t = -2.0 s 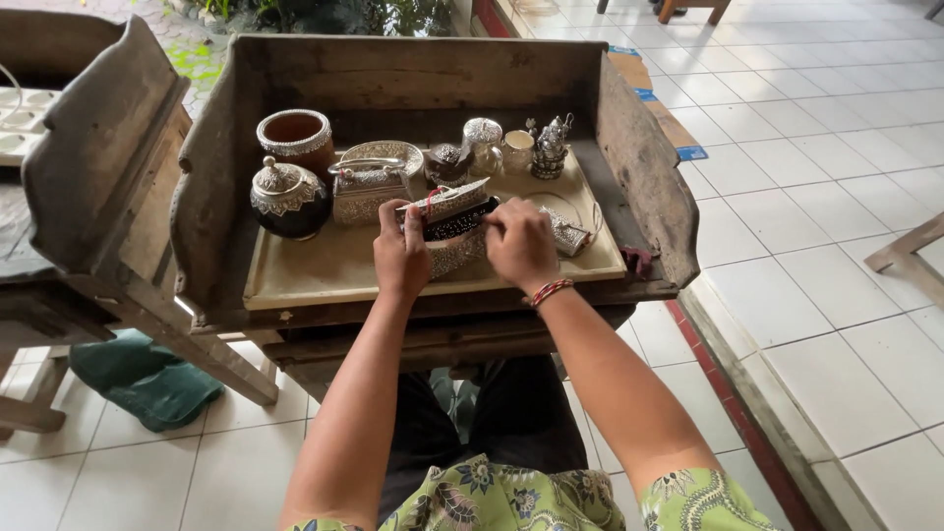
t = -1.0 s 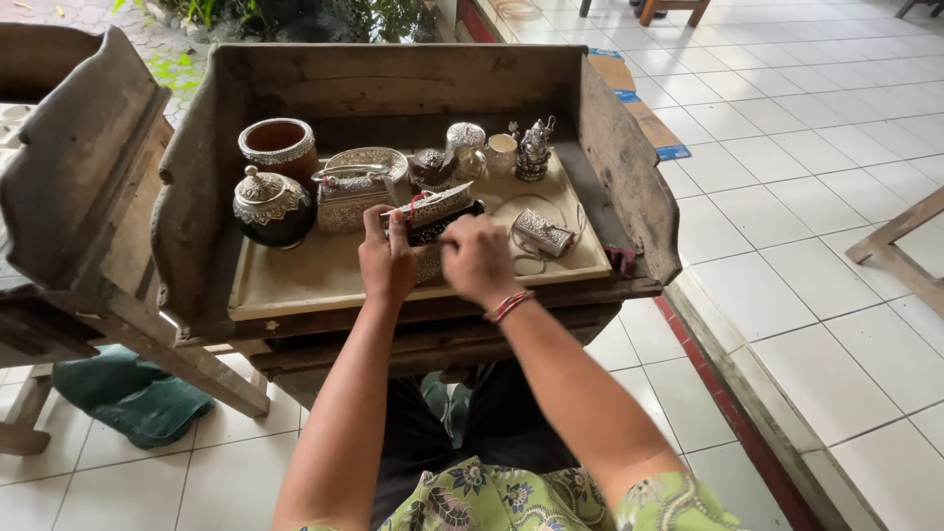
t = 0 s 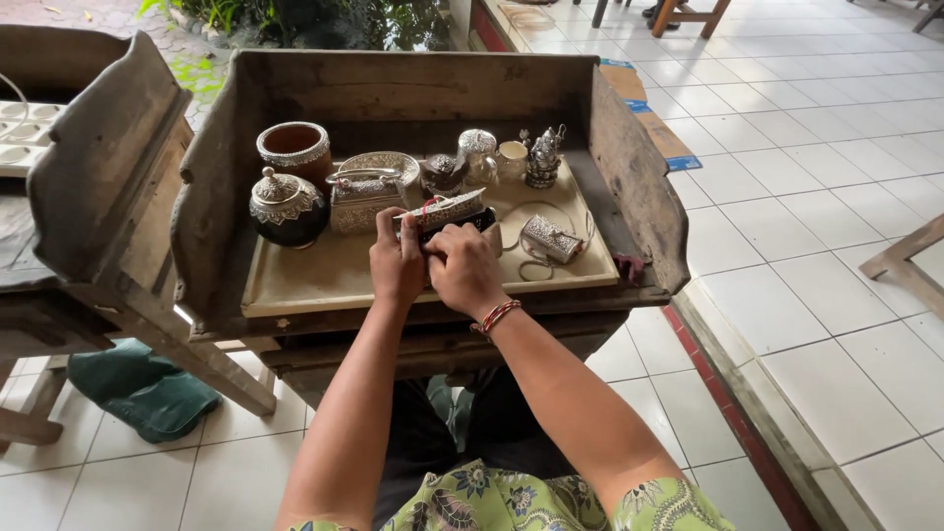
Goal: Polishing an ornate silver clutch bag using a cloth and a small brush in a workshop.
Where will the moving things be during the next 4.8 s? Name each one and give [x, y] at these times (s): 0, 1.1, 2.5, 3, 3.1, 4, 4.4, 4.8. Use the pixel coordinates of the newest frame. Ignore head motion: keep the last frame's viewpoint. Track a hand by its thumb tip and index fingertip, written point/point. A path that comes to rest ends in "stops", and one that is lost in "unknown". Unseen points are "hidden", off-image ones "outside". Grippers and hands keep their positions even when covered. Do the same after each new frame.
right hand: [431, 258]/[428, 252] [476, 247]/[476, 251] [503, 229]/[509, 238] [493, 248]/[491, 233] stops

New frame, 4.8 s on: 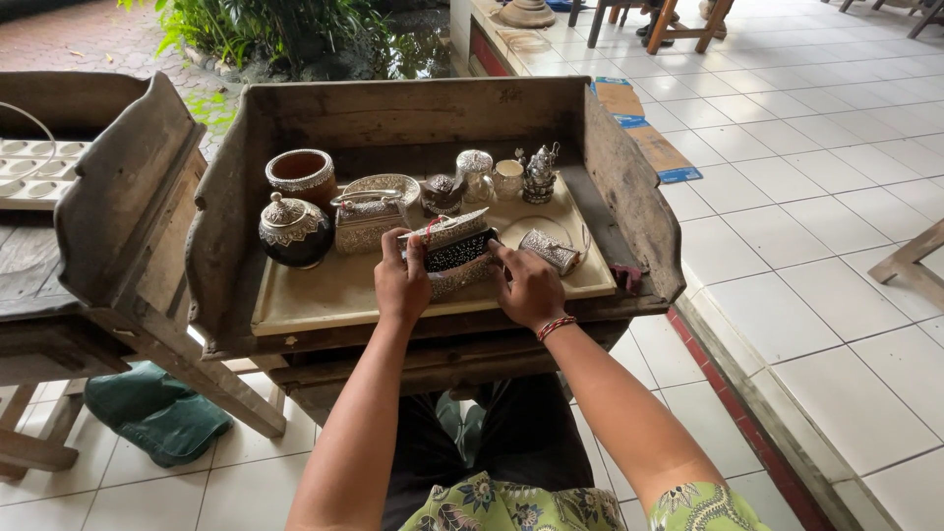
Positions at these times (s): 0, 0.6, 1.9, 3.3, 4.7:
right hand: [490, 269]/[487, 247] [496, 261]/[492, 243] [449, 276]/[450, 278] [486, 266]/[481, 268] [493, 263]/[486, 266]

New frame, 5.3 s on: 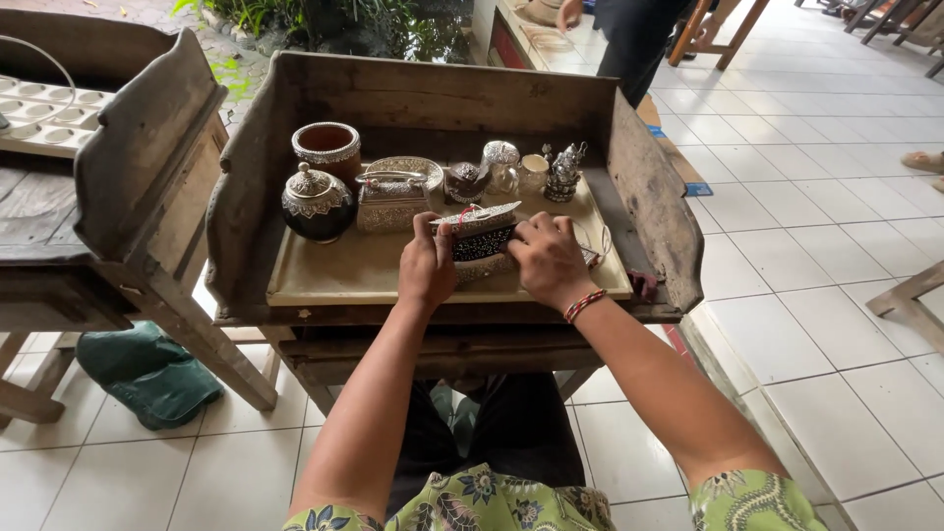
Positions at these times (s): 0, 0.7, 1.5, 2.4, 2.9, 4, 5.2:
small maroon polishing cloth: hidden hidden hidden hidden hidden [520, 228] [490, 258]
right hand: [527, 252]/[519, 255] [524, 252]/[517, 259] [474, 268]/[463, 267] [496, 262]/[480, 261] [523, 255]/[515, 257] [538, 235]/[535, 230] [487, 276]/[486, 271]

